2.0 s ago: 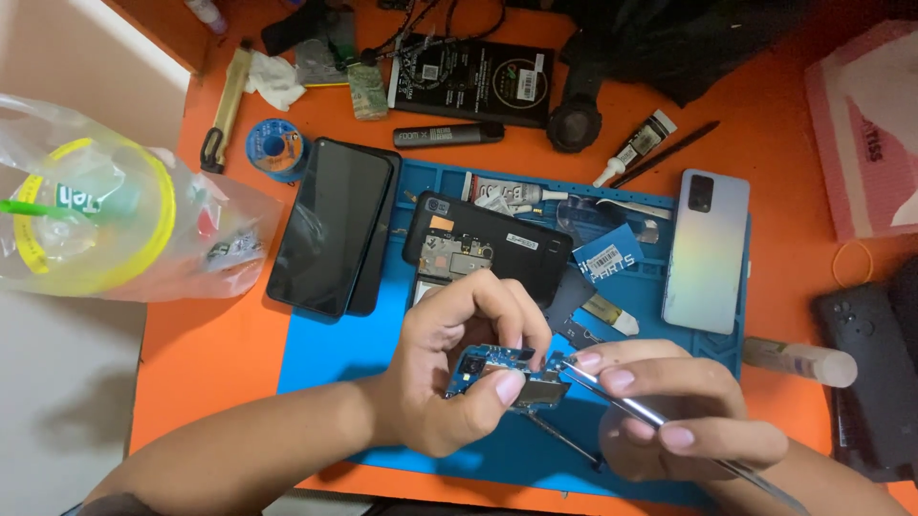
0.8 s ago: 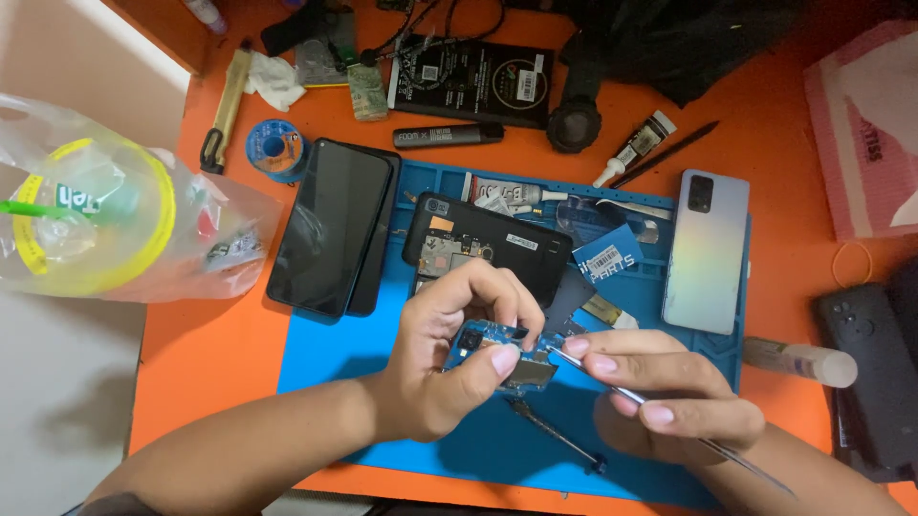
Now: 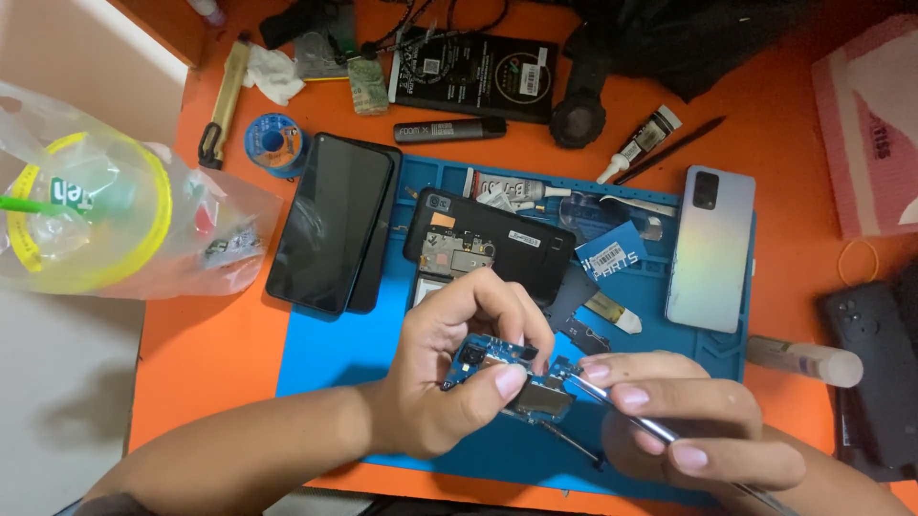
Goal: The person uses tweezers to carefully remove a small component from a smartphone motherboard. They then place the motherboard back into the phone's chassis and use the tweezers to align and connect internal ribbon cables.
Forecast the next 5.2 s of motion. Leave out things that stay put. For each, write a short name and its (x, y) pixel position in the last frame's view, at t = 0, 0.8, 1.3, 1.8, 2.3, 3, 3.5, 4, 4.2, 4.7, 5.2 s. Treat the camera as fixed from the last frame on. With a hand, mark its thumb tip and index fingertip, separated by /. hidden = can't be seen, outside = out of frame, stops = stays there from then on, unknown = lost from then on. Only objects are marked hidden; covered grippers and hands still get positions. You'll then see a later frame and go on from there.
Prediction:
blue smartphone motherboard: (511, 377) (514, 401) (510, 416) (513, 418) (514, 412) (512, 404) (509, 391) (513, 412) stops
long straight metal tweezers: (686, 446) (684, 450) (687, 460) (688, 462) (690, 459) (685, 452) (674, 441) (686, 467) stops
left hand: (519, 369)/(516, 347) (533, 407)/(518, 365) (532, 431)/(517, 382) (538, 437)/(520, 389) (538, 426)/(520, 383) (537, 415)/(514, 378) (534, 392)/(509, 359) (538, 417)/(516, 387) stops
right hand: (648, 441)/(680, 455) (649, 457)/(687, 455) (678, 491)/(667, 456) (653, 462)/(663, 447) (646, 463)/(687, 469) (658, 481)/(679, 467) (640, 439)/(673, 455) (648, 489)/(672, 479) (658, 474)/(656, 434) (680, 468)/(651, 420) (658, 484)/(677, 475)

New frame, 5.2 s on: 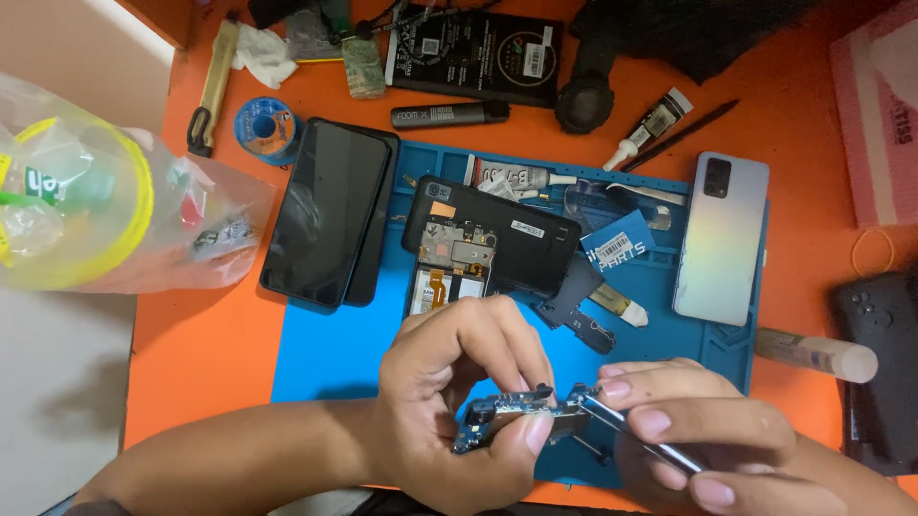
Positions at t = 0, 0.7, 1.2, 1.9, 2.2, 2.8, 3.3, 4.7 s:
blue smartphone motherboard: (521, 419) (523, 421) (523, 422) (518, 410) (517, 409) (519, 395) (521, 404) (524, 407)
long straight metal tweezers: (699, 470) (700, 471) (700, 472) (697, 464) (697, 463) (689, 443) (697, 454) (698, 457)
left hand: (546, 423)/(523, 391) (547, 428)/(526, 392) (549, 428)/(523, 392) (544, 417)/(513, 381) (543, 413)/(514, 378) (541, 397)/(516, 367) (545, 408)/(516, 373) (548, 411)/(518, 376)
right hand: (669, 486)/(691, 479) (696, 466)/(660, 423) (696, 470)/(662, 424) (687, 458)/(660, 420) (682, 466)/(646, 413) (658, 447)/(682, 451) (681, 463)/(690, 463) (678, 476)/(691, 476)

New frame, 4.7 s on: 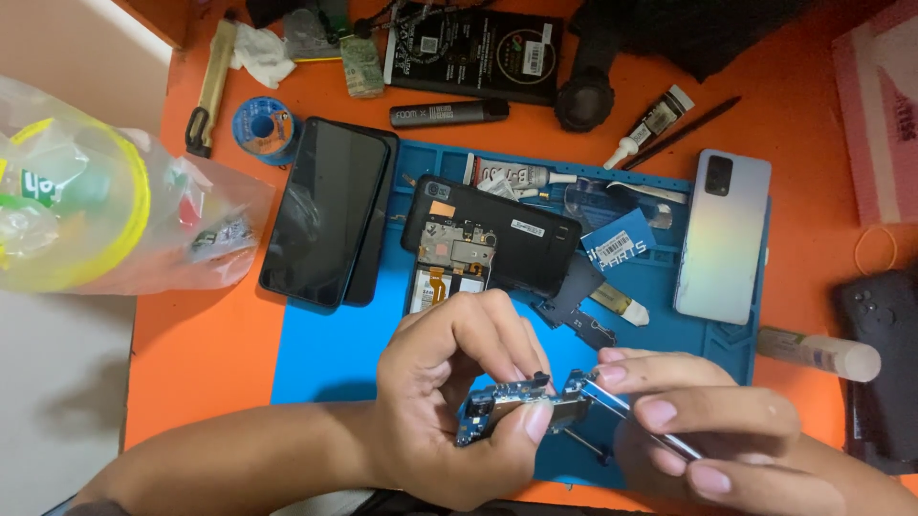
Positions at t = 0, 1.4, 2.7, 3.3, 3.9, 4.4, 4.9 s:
blue smartphone motherboard: (522, 409) (527, 401) (528, 355) (535, 373) (534, 370) (533, 375) (532, 379)
long straight metal tweezers: (699, 459) (694, 455) (689, 403) (696, 416) (693, 412) (693, 417) (694, 427)
left hand: (546, 413)/(517, 378) (547, 409)/(514, 374) (547, 354)/(505, 328) (552, 376)/(516, 349) (553, 374)/(510, 347) (548, 380)/(506, 350) (545, 381)/(505, 348)
right hand: (678, 478)/(691, 478) (642, 439)/(678, 466) (628, 382)/(673, 393) (636, 400)/(698, 423) (638, 407)/(678, 407) (643, 406)/(694, 422) (642, 429)/(694, 435)

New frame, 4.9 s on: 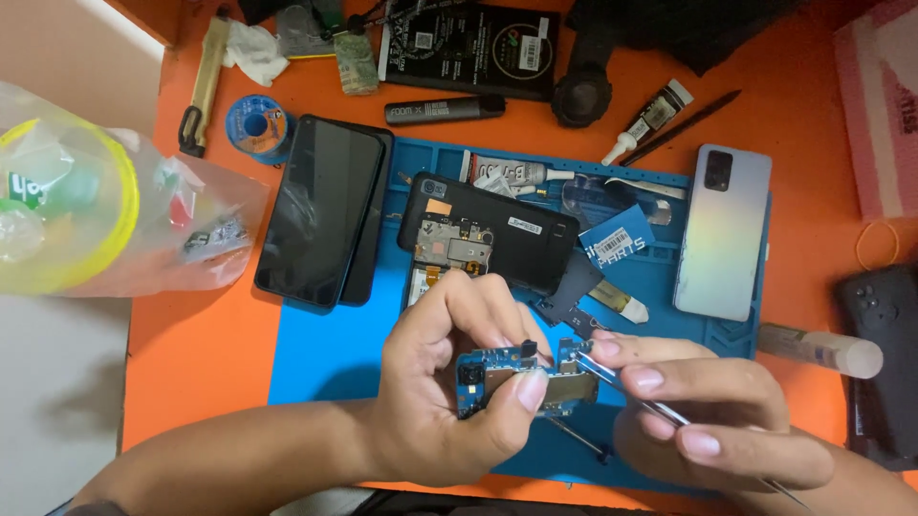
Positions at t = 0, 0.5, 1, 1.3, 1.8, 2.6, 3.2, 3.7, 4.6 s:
blue smartphone motherboard: (526, 381) (528, 376) (529, 373) (529, 372) (528, 371) (542, 361) (557, 364) (545, 398) (543, 403)
long straight metal tweezers: (693, 427) (688, 420) (686, 422) (686, 421) (686, 422) (700, 327) (719, 353) (692, 347) (668, 334)
left hand: (540, 383)/(499, 350) (540, 375)/(499, 346) (542, 372)/(505, 343) (540, 372)/(502, 343) (539, 371)/(502, 343) (571, 362)/(546, 351) (569, 359)/(532, 345) (581, 427)/(534, 370) (590, 452)/(527, 368)
right hand: (640, 429)/(692, 436) (641, 394)/(694, 424) (632, 394)/(683, 427) (640, 393)/(689, 426) (632, 395)/(684, 424) (595, 337)/(604, 347) (637, 331)/(605, 348) (607, 340)/(586, 368) (595, 335)/(573, 365)

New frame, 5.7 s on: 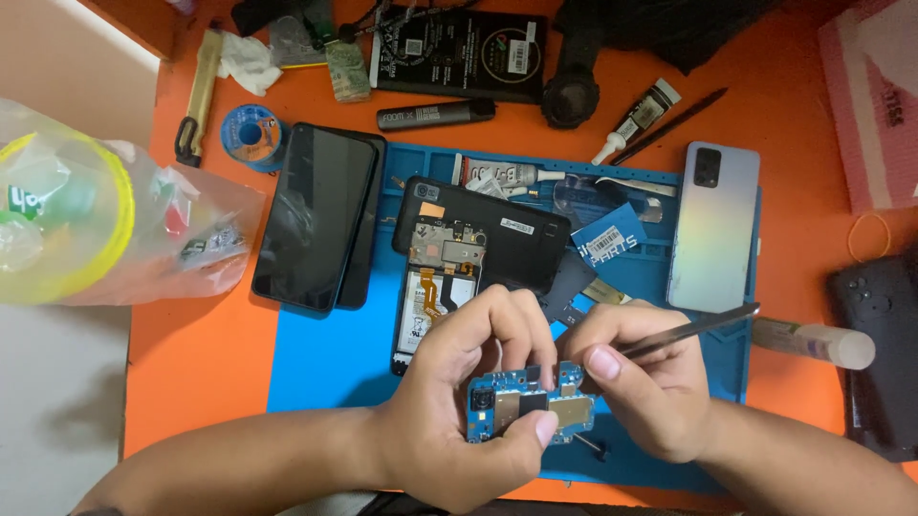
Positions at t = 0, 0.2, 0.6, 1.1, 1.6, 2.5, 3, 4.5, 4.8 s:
blue smartphone motherboard: (529, 406) (529, 407) (532, 410) (533, 390) (500, 248) (496, 226) (488, 225) (498, 200) (496, 200)
long straight metal tweezers: (666, 338) (668, 341) (668, 347) (664, 353) (685, 244) (664, 206) (643, 219) (641, 218) (644, 226)
left hand: (552, 424)/(521, 378) (553, 423)/(523, 379) (556, 424)/(520, 382) (559, 398)/(521, 368) (523, 251)/(506, 236) (506, 230)/(485, 211) (500, 230)/(480, 216) (496, 208)/(477, 184) (494, 203)/(475, 179)
right hand: (589, 348)/(574, 379) (590, 352)/(570, 382) (593, 354)/(562, 384) (597, 342)/(581, 375) (650, 262)/(620, 250) (636, 208)/(620, 197) (600, 224)/(600, 205) (581, 218)/(591, 199) (583, 222)/(590, 198)

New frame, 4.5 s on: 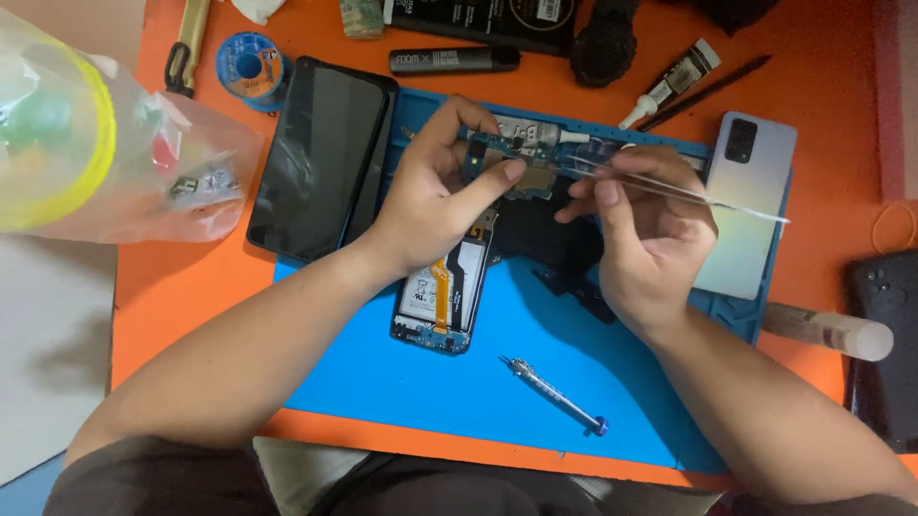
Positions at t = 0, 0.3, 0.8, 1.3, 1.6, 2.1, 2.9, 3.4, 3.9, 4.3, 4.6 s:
blue smartphone motherboard: (516, 161) (515, 161) (496, 172) (485, 195) (479, 196) (486, 200) (526, 154) (560, 192) (559, 206) stops
long straight metal tweezers: (671, 191) (675, 199) (639, 218) (615, 249) (610, 251) (620, 252) (655, 230) (659, 229) (652, 237) stops
left hand: (515, 169)/(495, 141) (513, 164)/(494, 136) (503, 163)/(469, 167) (485, 163)/(451, 183) (480, 171)/(473, 184) (475, 186)/(483, 187) (515, 169)/(531, 139) (529, 202)/(557, 184) (533, 215)/(561, 174) stops
right hand: (605, 187)/(618, 166) (608, 190)/(619, 165) (571, 210)/(578, 193) (548, 239)/(557, 218) (546, 238)/(551, 221) (554, 234)/(561, 220) (593, 210)/(616, 197) (606, 199)/(627, 194) (593, 207)/(617, 201) stops

